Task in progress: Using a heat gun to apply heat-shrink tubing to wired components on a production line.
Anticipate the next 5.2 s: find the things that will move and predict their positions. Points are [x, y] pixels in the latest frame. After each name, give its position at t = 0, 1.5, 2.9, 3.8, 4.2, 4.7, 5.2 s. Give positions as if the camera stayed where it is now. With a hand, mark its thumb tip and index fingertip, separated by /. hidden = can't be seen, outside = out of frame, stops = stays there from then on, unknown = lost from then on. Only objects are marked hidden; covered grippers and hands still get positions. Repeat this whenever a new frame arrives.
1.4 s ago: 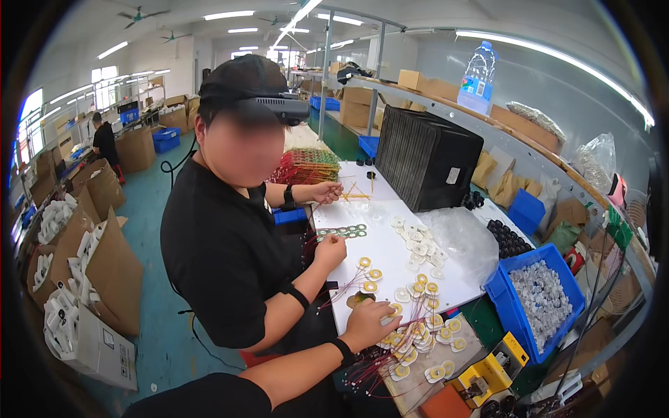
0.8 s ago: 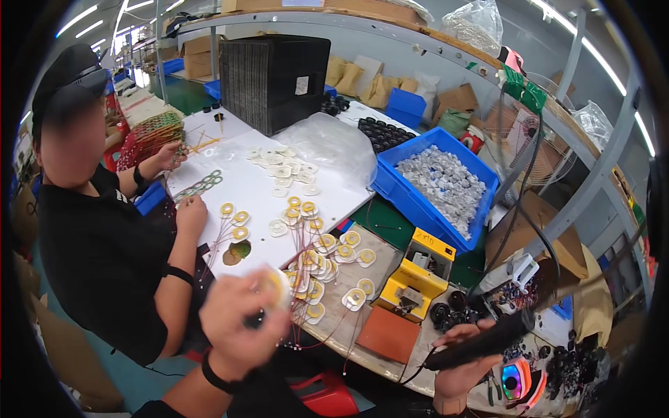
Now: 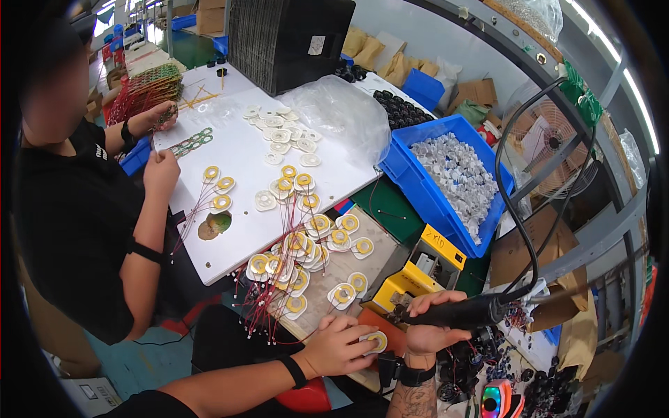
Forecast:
black corded handheld tool: [460, 312] [445, 324] [451, 334] [361, 292] [544, 365] [455, 306] [455, 306]
white and yellow wired disc: [375, 342] [374, 340] [375, 341] [366, 330] [362, 325] [360, 322] [377, 333]
left hand: [370, 357]/[375, 346] [373, 353]/[375, 344] [373, 354]/[378, 329] [356, 347]/[361, 324] [355, 343]/[359, 328] [360, 337]/[365, 311] [373, 349]/[380, 315]
right hand: [472, 339]/[440, 300] [464, 350]/[430, 318] [474, 363]/[432, 324] [352, 322]/[378, 293] [530, 407]/[533, 410] outside unknown

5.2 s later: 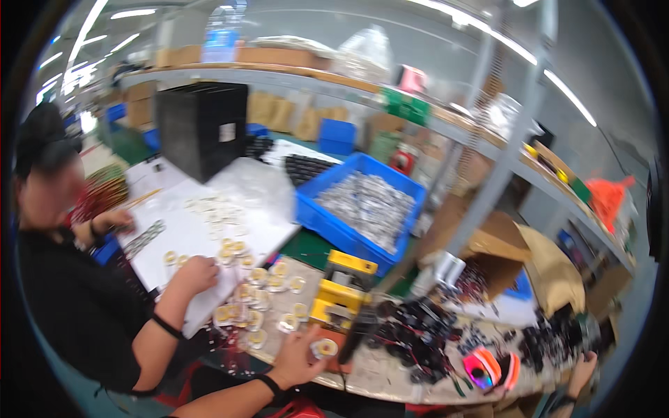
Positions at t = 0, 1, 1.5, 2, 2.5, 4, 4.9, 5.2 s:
black corded handheld tool: [356, 334] [401, 339] [425, 340] [444, 331] [433, 321] hidden [399, 351] [419, 338]
white and yellow wired disc: [325, 348] [323, 340] [282, 325] [290, 315] [284, 313] stops
white and yellow wired disc: hidden hidden hidden hidden [200, 281] [203, 275] [280, 340] [312, 343]
left hand: [324, 359]/[314, 330] [315, 351]/[311, 344] [268, 306]/[269, 310] [297, 333]/[288, 322] [201, 309]/[195, 309] [211, 276]/[205, 280] [295, 356]/[290, 340] [315, 357]/[316, 344]
right hand: [583, 355]/[586, 353] [424, 344]/[445, 336] [394, 360]/[405, 351] [418, 365]/[428, 343] [402, 363]/[412, 343] [392, 360]/[400, 350] [412, 363]/[383, 347] [440, 340]/[400, 334]

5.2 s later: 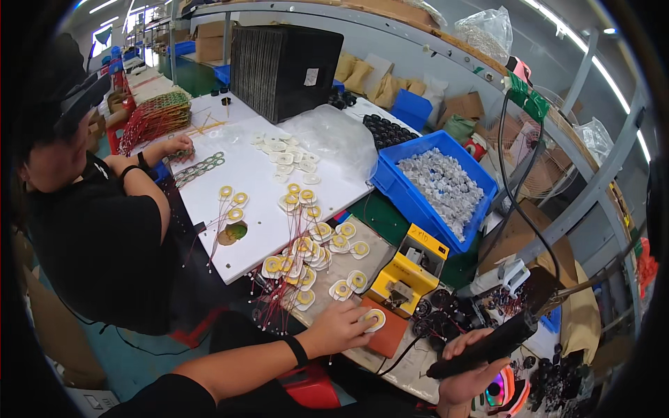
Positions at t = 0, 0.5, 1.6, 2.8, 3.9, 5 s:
black corded handheld tool: [486, 348] [449, 281] [444, 299] [411, 284] [459, 285] [433, 307]
right hand: [513, 357]/[475, 339] [474, 298]/[433, 273] [462, 315]/[429, 291] [385, 310]/[408, 286] [483, 305]/[443, 278] [454, 326]/[416, 300]

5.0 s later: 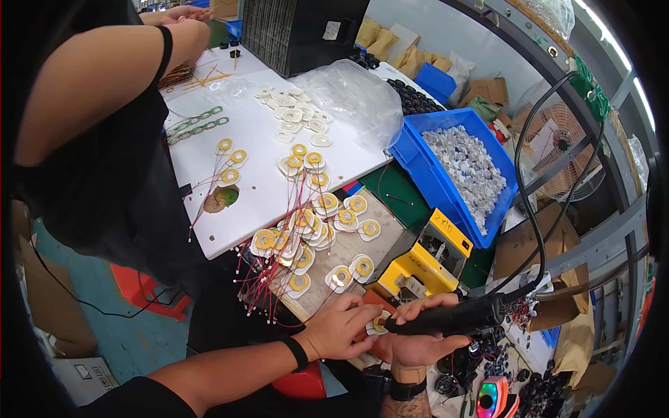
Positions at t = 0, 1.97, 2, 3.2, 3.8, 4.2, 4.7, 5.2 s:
black corded handheld tool: [452, 317] [480, 380] [480, 379] hidden hidden hidden [491, 371] [473, 393]
white and yellow wired disc: [380, 322] [363, 271] stops
white and yellow wired disc: hidden hidden hidden hidden hidden [290, 165] [262, 137] [328, 190]
left hand: [373, 337]/[381, 309] [288, 182]/[284, 174] [288, 178]/[284, 170] [293, 167]/[287, 165] [293, 170]/[286, 171] [289, 171]/[281, 172] [268, 138]/[263, 143] [320, 199]/[324, 202]
right hand: [472, 345]/[432, 303] [472, 403]/[455, 374] [470, 403]/[454, 374] [462, 406]/[442, 376] [460, 403]/[443, 373] [458, 401]/[444, 371] [456, 409]/[442, 374] [471, 411]/[453, 375]

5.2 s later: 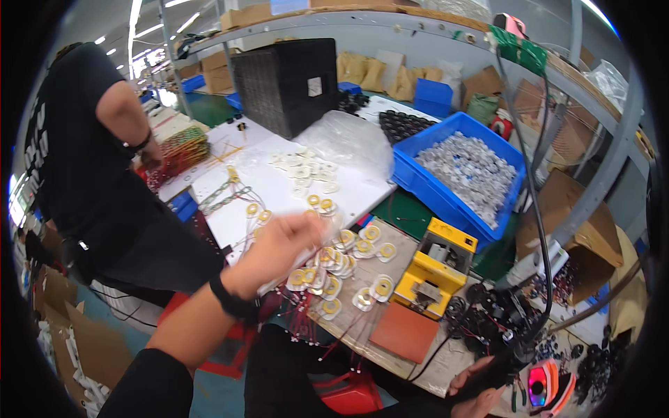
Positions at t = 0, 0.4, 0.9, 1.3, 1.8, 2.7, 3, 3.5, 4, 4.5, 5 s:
black corded handheld tool: [493, 374] [481, 322] [478, 297] [481, 296] [480, 297] [481, 293] [477, 287] [482, 292] [470, 336] [455, 348] [468, 366]
white and yellow wired disc: [327, 225] [406, 331] [406, 337] [407, 340] [402, 342] [402, 345] [404, 345] [402, 346] [394, 339] [395, 356] [397, 366]
left hand: [321, 233]/[327, 235] [392, 341]/[401, 332] [400, 347]/[406, 336] [395, 347]/[411, 337] [391, 350]/[404, 341] [394, 358]/[405, 344] [395, 361]/[407, 344] [395, 363]/[406, 345] [393, 356]/[401, 341] [381, 374]/[397, 364] [375, 365]/[390, 356]
right hand: [490, 392]/[475, 361] [489, 344]/[455, 320] [488, 318]/[457, 295] [489, 316]/[461, 292] [483, 314]/[460, 290] [488, 310]/[462, 284] [485, 304]/[459, 281] [490, 311]/[465, 286] [420, 341]/[434, 329] [399, 363]/[407, 348] [401, 368]/[417, 355]

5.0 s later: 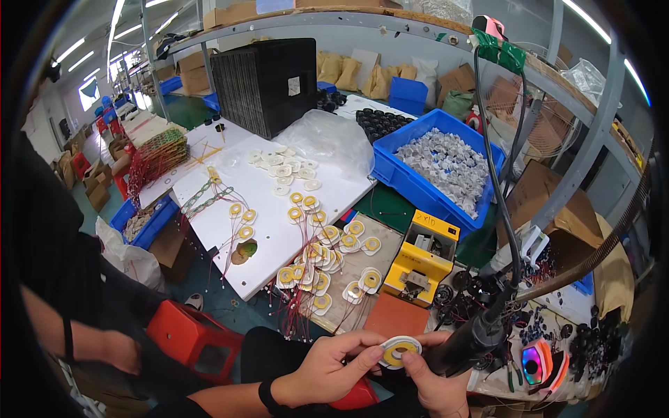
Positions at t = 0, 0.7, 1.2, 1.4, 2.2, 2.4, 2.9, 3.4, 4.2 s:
black corded handheld tool: [467, 346] [467, 356] [476, 356] [474, 356] [470, 331] [473, 336] [401, 314] [385, 292] [404, 291]
white and yellow wired disc: [399, 352] [397, 360] [405, 355] [406, 355] [399, 360] [408, 356] [361, 331] [366, 326] [374, 316]
left hand: [378, 354]/[391, 344] [382, 365]/[400, 351] [395, 366]/[405, 340] [397, 369]/[409, 344] [395, 361]/[404, 350] [397, 356]/[401, 346] [364, 329]/[368, 324] [365, 338]/[368, 321] [369, 328]/[372, 316]
right hand: [404, 353]/[417, 340] [398, 370]/[410, 353] [409, 361]/[433, 346] [410, 360]/[434, 346] [412, 354]/[426, 340] [412, 349]/[430, 342] [383, 333]/[401, 307] [377, 312]/[392, 289] [385, 311]/[393, 302]

